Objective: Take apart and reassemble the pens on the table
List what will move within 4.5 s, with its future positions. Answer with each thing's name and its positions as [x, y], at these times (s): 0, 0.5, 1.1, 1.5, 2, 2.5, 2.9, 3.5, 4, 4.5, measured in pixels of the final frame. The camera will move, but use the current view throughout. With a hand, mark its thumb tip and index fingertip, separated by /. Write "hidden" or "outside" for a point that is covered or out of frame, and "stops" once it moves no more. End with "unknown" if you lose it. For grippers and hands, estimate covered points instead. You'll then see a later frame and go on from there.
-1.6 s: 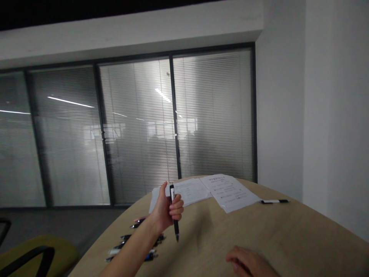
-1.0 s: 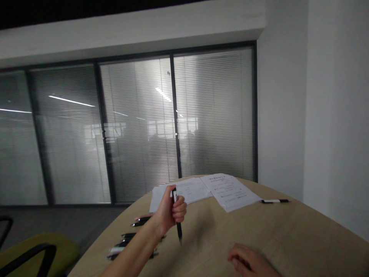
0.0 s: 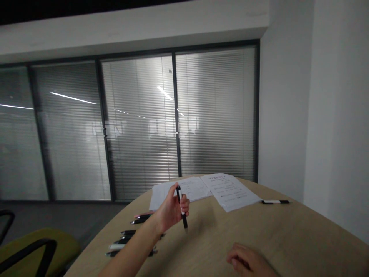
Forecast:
white retractable pen barrel: [182, 208] [182, 213] [188, 225] [209, 239] [214, 233] [227, 230] [229, 229] [226, 232] [222, 230] [224, 227]
left hand: [179, 182]/[180, 203] [181, 186]/[177, 206] [196, 199]/[199, 210] [211, 216]/[210, 217] [212, 218]/[211, 221] [218, 232]/[213, 231] [216, 229]/[213, 239] [214, 225]/[209, 241] [206, 216]/[209, 237] [212, 225]/[209, 231]
right hand: [235, 264]/[228, 269] [235, 263]/[229, 270] [235, 263]/[227, 266] [231, 256]/[226, 264] [230, 255]/[236, 264] [249, 222]/[254, 245] [248, 220]/[254, 243] [251, 226]/[251, 244] [242, 229]/[244, 242] [243, 221]/[249, 241]

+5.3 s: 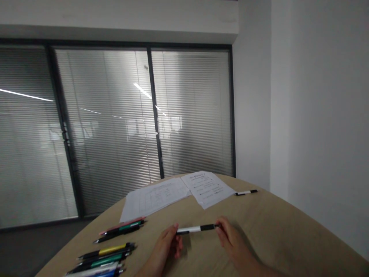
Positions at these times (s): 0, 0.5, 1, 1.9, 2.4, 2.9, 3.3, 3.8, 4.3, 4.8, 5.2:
white retractable pen barrel: [195, 229] [197, 229] [198, 233] [196, 231] [190, 226] [174, 216] [192, 241] [215, 273] stops
thin ink refill: hidden hidden hidden hidden [215, 224] [215, 218] [215, 214] [210, 220] [206, 231] [206, 236] [205, 233]
left hand: [181, 223]/[180, 240] [182, 226]/[181, 241] [184, 227]/[182, 244] [182, 226]/[180, 243] [176, 221]/[177, 238] [160, 217]/[168, 234] [177, 223]/[178, 235] [198, 259]/[196, 264] [191, 245]/[192, 248] [189, 246]/[190, 251] [188, 238]/[188, 247]
right hand: [216, 229]/[214, 231] [216, 222]/[219, 236] [216, 221]/[220, 238] [215, 224]/[214, 220] [218, 222]/[216, 223] unknown

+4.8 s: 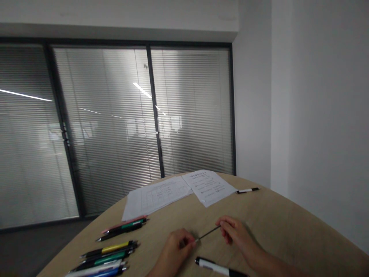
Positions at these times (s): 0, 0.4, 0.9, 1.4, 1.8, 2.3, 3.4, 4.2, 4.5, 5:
white retractable pen barrel: [221, 269] [221, 269] [221, 269] [221, 269] [221, 269] [221, 269] [221, 269] [221, 269] [212, 261] [218, 265]
thin ink refill: [208, 233] [207, 230] [196, 225] [198, 231] stops
small metal pen spring: hidden hidden [222, 216] [215, 228] hidden hidden hidden hidden hidden hidden
left hand: [192, 243]/[193, 248] [191, 235]/[190, 244] [182, 230]/[184, 235] [180, 236]/[184, 230] [197, 250]/[199, 243] [200, 255]/[202, 257] [189, 247]/[197, 237] [200, 262]/[207, 261] [207, 275]/[211, 258] [203, 263]/[206, 261]
right hand: [219, 222]/[216, 228] [221, 222]/[218, 227] [225, 219]/[221, 218] [215, 231]/[213, 226] [212, 245]/[208, 246] [211, 253]/[207, 255] [222, 236]/[212, 236] [214, 251]/[207, 254] [213, 255]/[206, 257] [213, 239]/[209, 246]

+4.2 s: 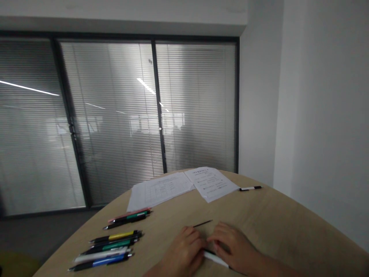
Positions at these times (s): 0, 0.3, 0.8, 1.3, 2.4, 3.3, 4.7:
white retractable pen barrel: [218, 259] [213, 252] [219, 256] [204, 223] [192, 210] stops
small pen tip cone: hidden hidden hidden [226, 219] hidden [231, 225] [231, 225]
small metal pen spring: hidden hidden hidden hidden [200, 243] [200, 243] [225, 216]
left hand: [201, 253]/[208, 252] [208, 265]/[212, 249] [205, 254]/[207, 252] [190, 232]/[194, 231] [186, 219]/[184, 221] stops
right hand: [215, 243]/[208, 246] [214, 247]/[207, 249] [215, 232]/[210, 239] [216, 220]/[218, 229] unknown

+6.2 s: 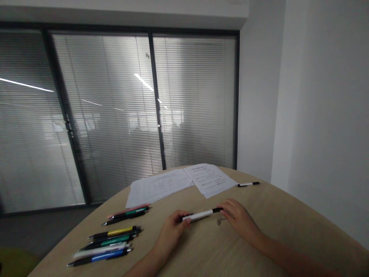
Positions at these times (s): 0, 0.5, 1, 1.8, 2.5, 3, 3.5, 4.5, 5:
white retractable pen barrel: [201, 215] [192, 206] [191, 206] [196, 209] [191, 208] [190, 207] [192, 208] [196, 212] [200, 215]
left hand: [190, 219]/[190, 219] [184, 211]/[185, 214] [181, 207]/[183, 223] [186, 211]/[187, 227] [185, 214]/[185, 212] [185, 215]/[184, 213] [186, 216]/[185, 215] [189, 218]/[187, 217] [189, 221]/[189, 220]
right hand: [222, 211]/[216, 210] [227, 208]/[222, 207] [226, 210]/[221, 209] [220, 226]/[211, 220] [202, 221]/[199, 225] [197, 221]/[195, 228] [237, 218]/[230, 221] [225, 207]/[221, 207] [224, 208]/[218, 207]

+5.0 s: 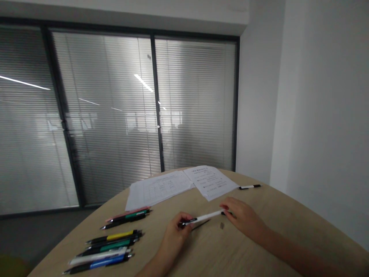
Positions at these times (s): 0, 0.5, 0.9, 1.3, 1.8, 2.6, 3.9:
white retractable pen barrel: [203, 218] [204, 220] [197, 213] [186, 210] [184, 204] [201, 219] [203, 219]
thin ink refill: [201, 225] [201, 225] [201, 225] [201, 225] [193, 232] [227, 199] [227, 198]
left hand: [193, 224]/[192, 223] [194, 230]/[200, 227] [194, 226]/[198, 223] [191, 220]/[192, 217] [185, 216]/[187, 211] [194, 232]/[199, 226] [193, 231]/[199, 228]
right hand: [227, 211]/[221, 210] [223, 211]/[220, 209] [224, 218]/[213, 208] [208, 224]/[200, 222] [199, 224]/[198, 231] [235, 198]/[228, 201] [239, 193]/[231, 198]

